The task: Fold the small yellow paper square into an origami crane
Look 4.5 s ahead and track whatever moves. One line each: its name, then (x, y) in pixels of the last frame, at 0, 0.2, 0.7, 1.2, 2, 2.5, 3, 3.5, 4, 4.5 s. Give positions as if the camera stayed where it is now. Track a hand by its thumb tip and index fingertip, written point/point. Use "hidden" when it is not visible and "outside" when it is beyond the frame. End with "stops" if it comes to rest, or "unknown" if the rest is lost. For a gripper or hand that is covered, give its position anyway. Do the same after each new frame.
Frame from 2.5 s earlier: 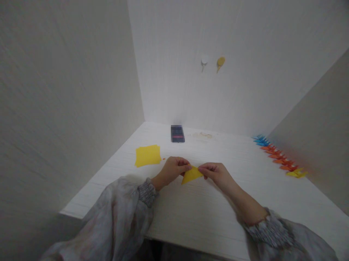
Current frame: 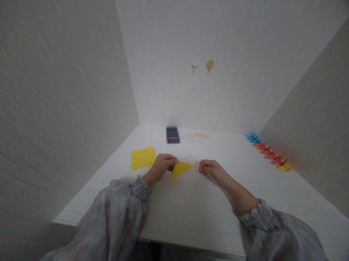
folded yellow origami paper: (181, 169) (180, 170) (187, 173) (190, 169) (188, 172) (186, 164) stops
left hand: (178, 161)/(178, 163) (179, 161)/(179, 163) (187, 168)/(187, 170) (187, 169)/(186, 170) (187, 167)/(187, 169) (184, 161)/(182, 160) (185, 161)/(183, 163) (185, 163)/(185, 162) (188, 165)/(186, 162) (187, 165)/(186, 162)
right hand: (199, 169)/(201, 171) (199, 164)/(201, 168) (189, 169)/(192, 172) (192, 166)/(195, 169) (190, 167)/(192, 170) (190, 165)/(190, 168) (190, 165)/(189, 167) (188, 166)/(186, 167) (187, 168)/(180, 164) (187, 168)/(181, 163)

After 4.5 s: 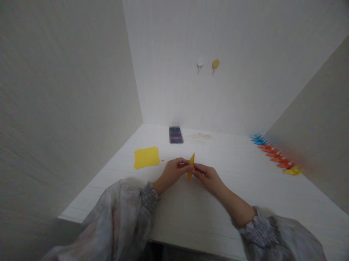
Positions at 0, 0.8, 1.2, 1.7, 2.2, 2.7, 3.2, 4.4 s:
folded yellow origami paper: (191, 165) (192, 166) (194, 168) (197, 170) (196, 175) (194, 175) (190, 170) (191, 173)
left hand: (192, 168)/(191, 165) (191, 166)/(189, 164) (196, 172)/(194, 162) (196, 175)/(198, 164) (193, 164)/(188, 158) (192, 165)/(187, 154) (189, 161)/(184, 151) (191, 165)/(186, 154)
right hand: (192, 171)/(186, 166) (193, 171)/(187, 162) (195, 170)/(191, 167) (199, 169)/(193, 162) (199, 171)/(193, 167) (200, 174)/(191, 165) (194, 168)/(192, 162) (196, 167)/(192, 168)

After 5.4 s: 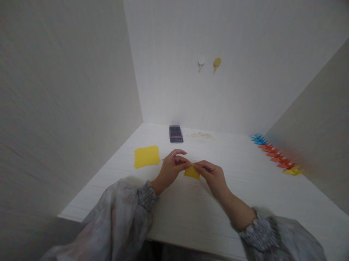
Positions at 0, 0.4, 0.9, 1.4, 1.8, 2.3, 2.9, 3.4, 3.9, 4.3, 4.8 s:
folded yellow origami paper: (192, 172) (191, 170) (192, 171) (192, 173) (194, 172) (194, 180) (197, 175) (199, 174) (196, 179) (197, 176) (195, 169)
left hand: (191, 165)/(185, 154) (190, 163)/(184, 153) (191, 165)/(185, 155) (190, 163)/(183, 154) (193, 168)/(185, 154) (196, 173)/(189, 158) (195, 175)/(190, 160) (196, 171)/(194, 160) (195, 171)/(192, 158) (196, 174)/(192, 160) (193, 168)/(186, 158)

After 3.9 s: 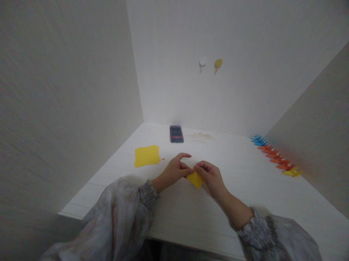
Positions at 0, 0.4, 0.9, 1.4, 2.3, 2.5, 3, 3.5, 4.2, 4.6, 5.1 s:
folded yellow origami paper: (195, 179) (197, 176) (195, 169) (193, 171) (192, 176) (191, 166) stops
left hand: (195, 171)/(191, 158) (195, 174)/(191, 160) (193, 168)/(186, 159) (192, 167)/(185, 156) (195, 175)/(191, 172) (192, 166)/(187, 166) (190, 163)/(186, 162) stops
right hand: (196, 166)/(196, 169) (196, 165)/(197, 168) (194, 167)/(194, 165) (192, 172)/(196, 163) (194, 168)/(198, 158) (193, 167)/(196, 162) (196, 167)/(197, 162) (198, 165)/(201, 161) (198, 165)/(200, 161) (198, 166)/(200, 162) (197, 166)/(197, 163)

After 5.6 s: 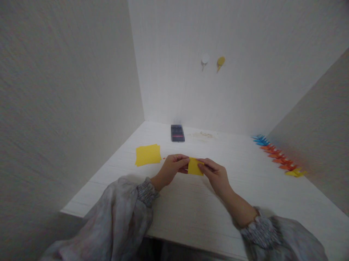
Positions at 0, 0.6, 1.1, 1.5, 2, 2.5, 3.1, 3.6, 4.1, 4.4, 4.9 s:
right hand: (200, 165)/(195, 160) (199, 167)/(193, 161) (199, 171)/(191, 166) (201, 170)/(192, 164) (199, 171)/(191, 165) (199, 174)/(190, 168) (198, 175)/(189, 168) (203, 164)/(195, 160) (194, 168)/(194, 166) (195, 166)/(194, 167) (194, 167)/(194, 169)

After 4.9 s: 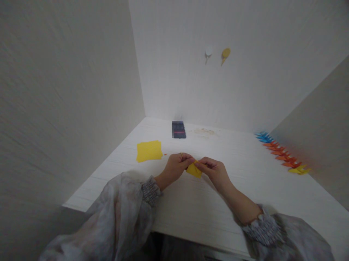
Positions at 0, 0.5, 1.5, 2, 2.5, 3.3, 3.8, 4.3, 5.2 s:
folded yellow origami paper: (194, 170) (194, 171) (193, 168) (191, 164) (193, 163) (194, 163) (194, 164) stops
left hand: (195, 159)/(195, 162) (196, 159)/(195, 163) (194, 159)/(192, 161) (191, 156)/(189, 157) (193, 157)/(190, 155) (195, 161)/(193, 157) (195, 161)/(193, 159) (193, 156)/(190, 162) (196, 161)/(190, 166)
right hand: (197, 164)/(197, 166) (197, 164)/(197, 167) (196, 166)/(194, 162) (197, 168)/(196, 158) (199, 165)/(197, 157) (200, 165)/(198, 156) (197, 164)/(196, 160) (197, 166)/(196, 160) (196, 166)/(196, 156)

